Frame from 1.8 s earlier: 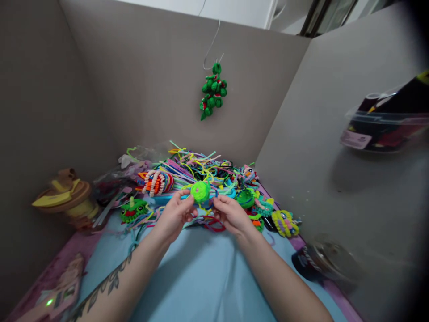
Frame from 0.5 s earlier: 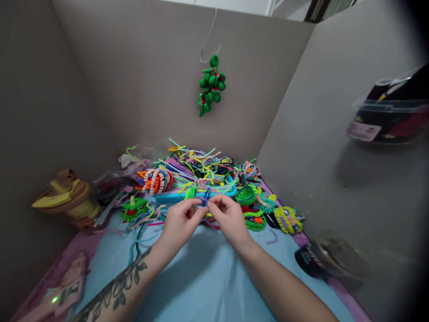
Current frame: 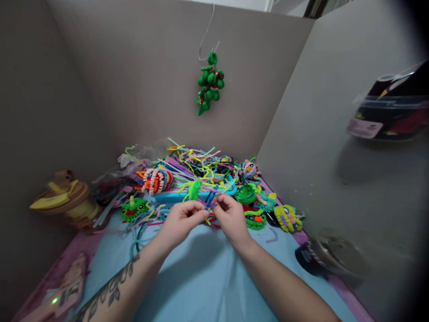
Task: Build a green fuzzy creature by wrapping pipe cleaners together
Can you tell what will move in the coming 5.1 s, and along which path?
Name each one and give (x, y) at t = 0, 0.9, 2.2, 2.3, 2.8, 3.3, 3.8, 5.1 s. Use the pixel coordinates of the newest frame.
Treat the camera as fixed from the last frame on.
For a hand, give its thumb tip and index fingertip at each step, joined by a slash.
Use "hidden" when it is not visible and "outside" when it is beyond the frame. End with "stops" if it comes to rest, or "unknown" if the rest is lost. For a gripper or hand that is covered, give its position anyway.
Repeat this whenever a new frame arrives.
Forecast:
green pipe cleaner creature with blue ring and colored spokes: (199, 194) (197, 193) (198, 199) (200, 200) (201, 200) (200, 196) (202, 195) (202, 206)
left hand: (210, 212)/(205, 219) (204, 211)/(207, 214) (201, 206)/(197, 194) (202, 208)/(201, 198) (201, 206)/(204, 209) (200, 207)/(203, 209) (199, 205)/(202, 208) (204, 206)/(205, 214)
right hand: (211, 203)/(212, 209) (207, 205)/(204, 210) (209, 204)/(211, 197) (210, 204)/(213, 197) (210, 209)/(214, 197) (213, 200)/(217, 202) (215, 197)/(218, 199) (207, 204)/(207, 199)

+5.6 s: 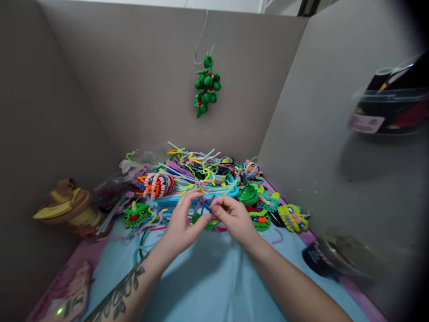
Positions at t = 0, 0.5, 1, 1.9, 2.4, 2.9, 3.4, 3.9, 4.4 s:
green pipe cleaner creature with blue ring and colored spokes: (204, 215) (207, 224) (204, 222) (205, 223) (209, 223) (203, 231) (205, 232) (206, 231) (208, 230)
left hand: (207, 214)/(206, 204) (203, 217)/(207, 219) (200, 211)/(203, 214) (202, 215)/(207, 218) (200, 212)/(203, 213) (202, 209)/(201, 218) (208, 220)/(203, 219) (208, 225)/(210, 225) (208, 223)/(208, 226)
right hand: (210, 206)/(211, 211) (208, 210)/(207, 209) (208, 213)/(202, 213) (206, 216)/(209, 224) (215, 204)/(218, 213) (210, 213)/(204, 209) (209, 212)/(203, 214) (207, 219)/(205, 222) (204, 213)/(206, 220)

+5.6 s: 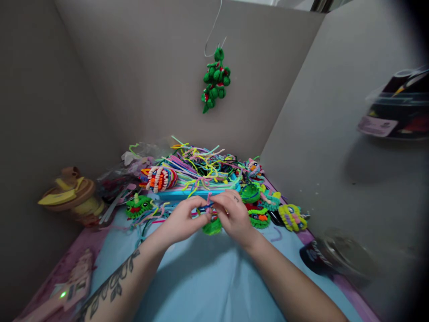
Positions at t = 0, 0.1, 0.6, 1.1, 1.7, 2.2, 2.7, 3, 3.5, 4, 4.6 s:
green pipe cleaner creature with blue ring and colored spokes: (212, 223) (211, 224) (209, 220) (211, 227) (208, 225) (210, 226) (212, 228) (207, 229) (205, 205) (210, 207) (209, 220)
left hand: (211, 214)/(211, 216) (212, 214)/(212, 217) (209, 208)/(207, 214) (211, 215)/(209, 222) (209, 211)/(207, 219) (210, 211)/(212, 214) (211, 209)/(207, 217) (214, 209)/(210, 215) (193, 195)/(188, 190) (199, 191)/(195, 190) (211, 205)/(203, 201)
right hand: (216, 205)/(207, 202) (216, 207)/(206, 203) (215, 206)/(209, 209) (222, 216)/(214, 224) (212, 214)/(209, 213) (210, 211)/(212, 214) (214, 208)/(215, 212) (211, 212)/(215, 213) (217, 207)/(213, 198) (209, 218)/(213, 217) (213, 209)/(207, 208)

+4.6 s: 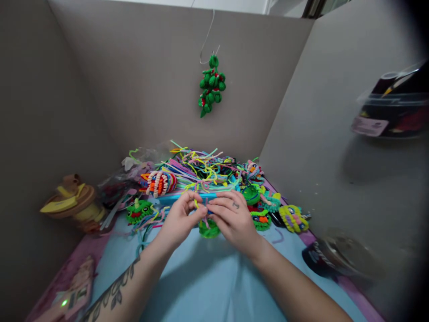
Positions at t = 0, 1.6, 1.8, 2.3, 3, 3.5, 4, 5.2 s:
green pipe cleaner creature with blue ring and colored spokes: (208, 224) (211, 210) (223, 220) (216, 213) (216, 236) (221, 246) (221, 255) (223, 269)
left hand: (209, 208)/(202, 205) (199, 199)/(197, 192) (196, 193)/(199, 196) (201, 201)/(201, 208) (209, 219)/(213, 213) (213, 247)/(217, 249) (213, 250)/(216, 252) (213, 251)/(216, 252)
right hand: (212, 213)/(206, 211) (223, 196)/(217, 199) (222, 199)/(222, 208) (222, 191)/(213, 189) (217, 227)/(219, 235) (226, 243)/(220, 237) (224, 248)/(218, 252) (217, 257)/(218, 260)

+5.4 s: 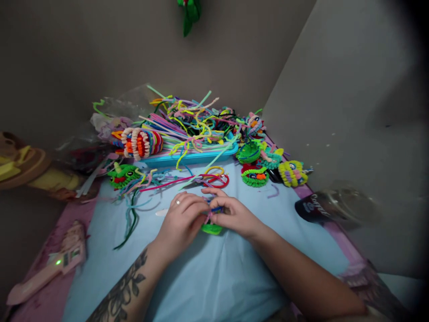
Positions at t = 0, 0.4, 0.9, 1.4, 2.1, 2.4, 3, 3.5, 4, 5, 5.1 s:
green pipe cleaner creature with blue ring and colored spokes: (212, 224) (210, 225) (206, 210) (207, 217) (207, 210) (206, 211) (209, 212) (215, 221) (214, 205) (208, 201) (208, 201)
left hand: (205, 214)/(211, 212) (205, 220)/(213, 220) (205, 208)/(204, 211) (203, 210)/(204, 212) (199, 205)/(200, 209) (195, 202)/(195, 206) (200, 206)/(204, 208) (206, 210)/(208, 216) (206, 213)/(209, 207) (207, 214)/(209, 216) (207, 214)/(208, 215)
right hand: (208, 220)/(210, 217) (208, 218)/(207, 217) (210, 221)/(204, 221) (210, 214)/(210, 207) (212, 219)/(211, 219) (211, 222)/(210, 225) (216, 207)/(215, 206) (214, 212)/(209, 211) (224, 193)/(221, 204) (219, 199)/(218, 208) (219, 201)/(219, 208)

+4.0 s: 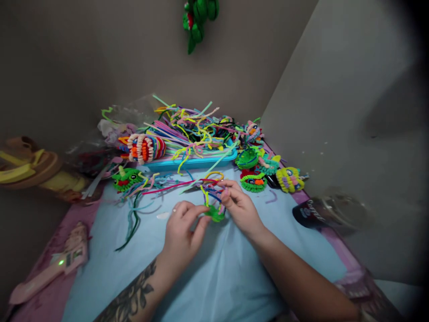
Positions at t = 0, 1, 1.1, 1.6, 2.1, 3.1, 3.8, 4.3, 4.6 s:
green pipe cleaner creature with blue ring and colored spokes: (214, 207) (208, 204) (208, 204) (209, 204) (209, 205) (214, 220) (216, 222) (216, 227) (214, 227)
left hand: (206, 216)/(209, 210) (207, 217)/(209, 218) (207, 216)/(208, 218) (209, 218)/(210, 214) (209, 214)/(208, 215) (211, 221)/(212, 226) (212, 222)/(213, 228) (213, 221)/(211, 229) (211, 218)/(211, 224)
right hand: (223, 196)/(220, 207) (219, 202)/(218, 211) (219, 204)/(219, 211) (217, 202)/(221, 207) (212, 213)/(213, 217) (218, 219)/(207, 217) (218, 218)/(211, 219) (215, 220)/(212, 222) (212, 221)/(213, 226)

